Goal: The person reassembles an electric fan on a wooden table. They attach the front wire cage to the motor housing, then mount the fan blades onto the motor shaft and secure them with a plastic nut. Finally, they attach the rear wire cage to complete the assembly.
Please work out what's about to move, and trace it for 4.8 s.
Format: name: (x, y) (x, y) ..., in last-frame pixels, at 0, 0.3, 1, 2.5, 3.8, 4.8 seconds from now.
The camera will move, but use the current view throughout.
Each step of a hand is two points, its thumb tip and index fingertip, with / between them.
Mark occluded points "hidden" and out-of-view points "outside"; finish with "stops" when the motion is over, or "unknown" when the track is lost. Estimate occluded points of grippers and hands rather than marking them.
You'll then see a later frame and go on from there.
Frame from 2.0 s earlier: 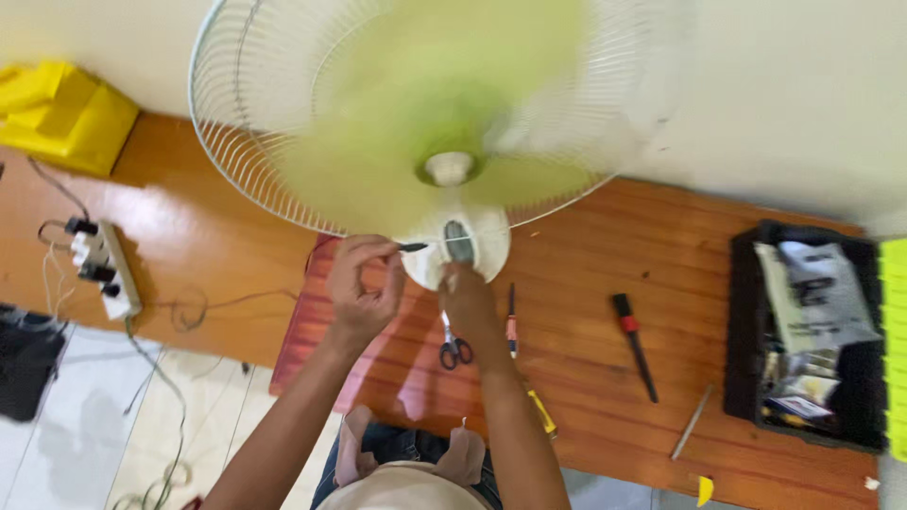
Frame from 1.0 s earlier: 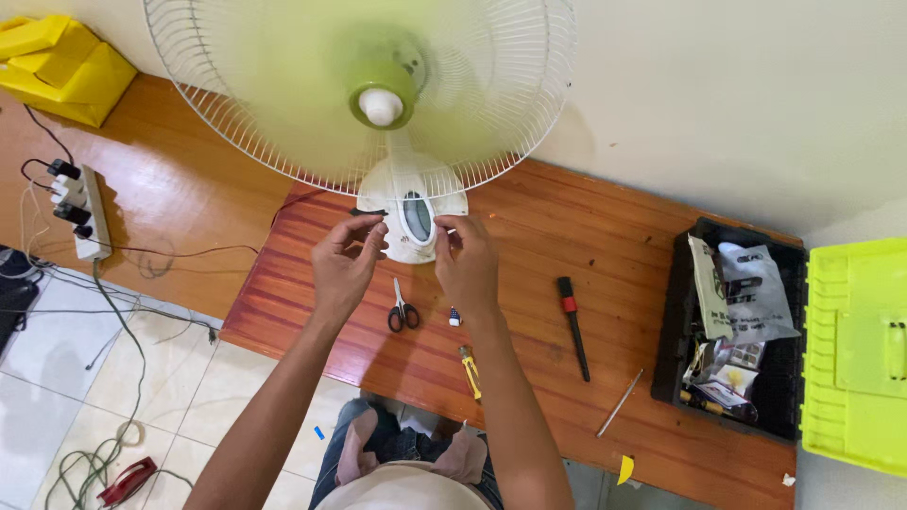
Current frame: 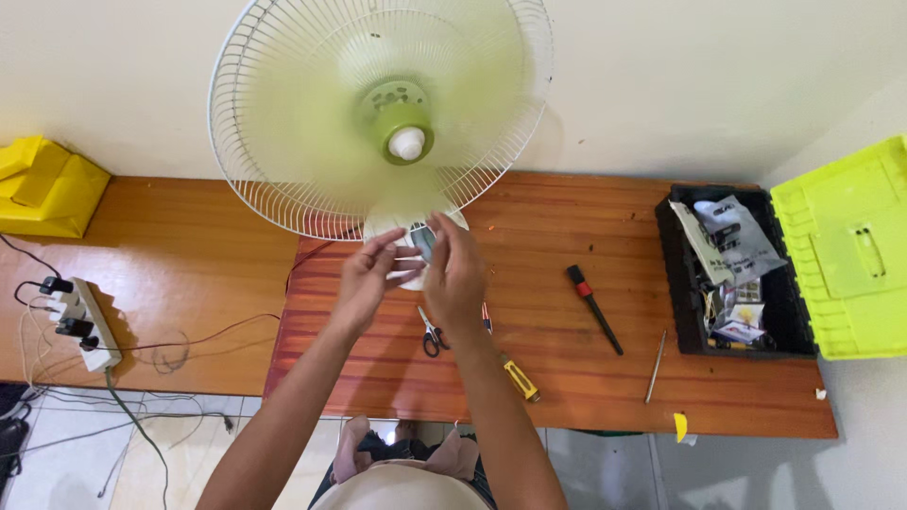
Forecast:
left hand: (392, 237)/(411, 232) (356, 251)/(418, 236) (416, 265)/(438, 249) (461, 249)/(470, 257) (502, 283)/(503, 272) (530, 283)/(537, 269)
right hand: (426, 243)/(427, 223) (412, 276)/(419, 227) (443, 238)/(442, 220) (476, 228)/(473, 222) (536, 193)/(535, 180) (549, 222)/(545, 216)

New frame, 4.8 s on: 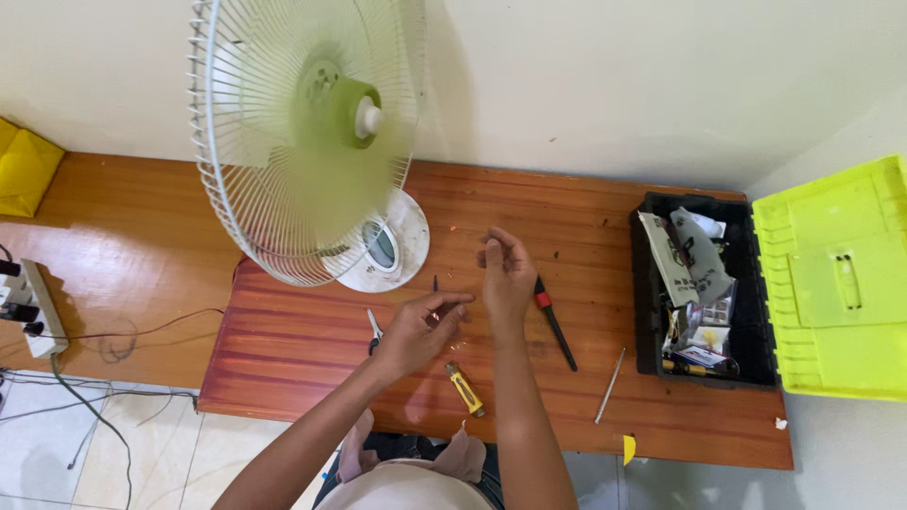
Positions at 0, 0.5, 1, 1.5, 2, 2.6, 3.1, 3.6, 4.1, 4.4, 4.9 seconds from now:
left hand: (460, 314)/(470, 297) (436, 269)/(468, 261) (461, 276)/(472, 257) (478, 281)/(489, 263) (486, 287)/(499, 272) (484, 303)/(496, 292) (442, 354)/(447, 342) (215, 152)/(207, 128) (190, 47)/(194, 19) (41, 252)/(70, 260) (422, 236)/(428, 259)
right hand: (490, 244)/(488, 236) (449, 304)/(443, 269) (547, 258)/(549, 234) (578, 243)/(581, 217) (578, 249)/(579, 225) (564, 255)/(563, 236) (556, 260)/(554, 245) (537, 232)/(539, 213) (513, 231)/(521, 211) (512, 234)/(520, 216) (465, 240)/(464, 231)

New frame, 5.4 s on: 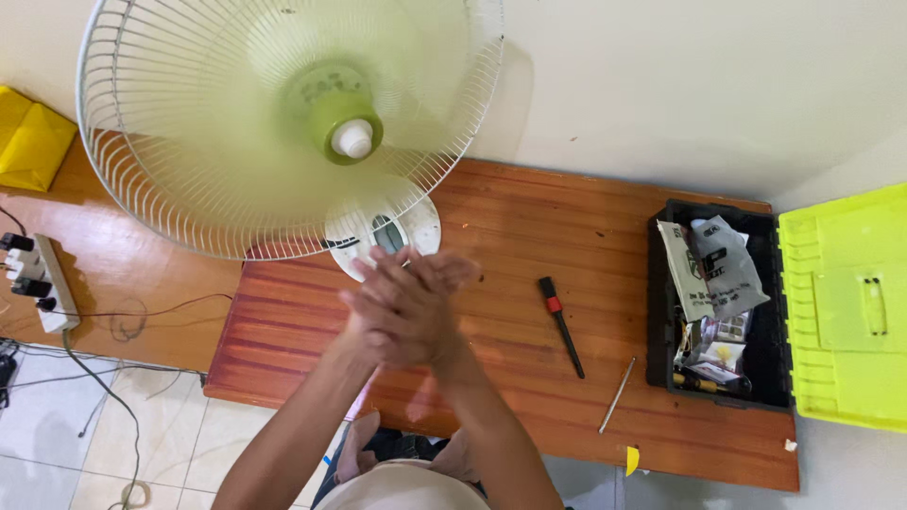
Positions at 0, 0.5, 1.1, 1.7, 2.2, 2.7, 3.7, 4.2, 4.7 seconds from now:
left hand: (383, 248)/(421, 239) (352, 251)/(394, 239) (360, 230)/(366, 268) (321, 257)/(341, 270) (307, 285)/(267, 258) (292, 242)/(289, 231) (381, 294)/(380, 283) (402, 295)/(404, 273) (425, 392)/(432, 378)
right hand: (390, 298)/(382, 259) (401, 274)/(403, 236) (394, 258)/(390, 241) (371, 268)/(370, 245) (338, 286)/(343, 251) (350, 260)/(348, 248) (402, 289)/(394, 277) (404, 283)/(392, 262) (493, 280)/(485, 259)

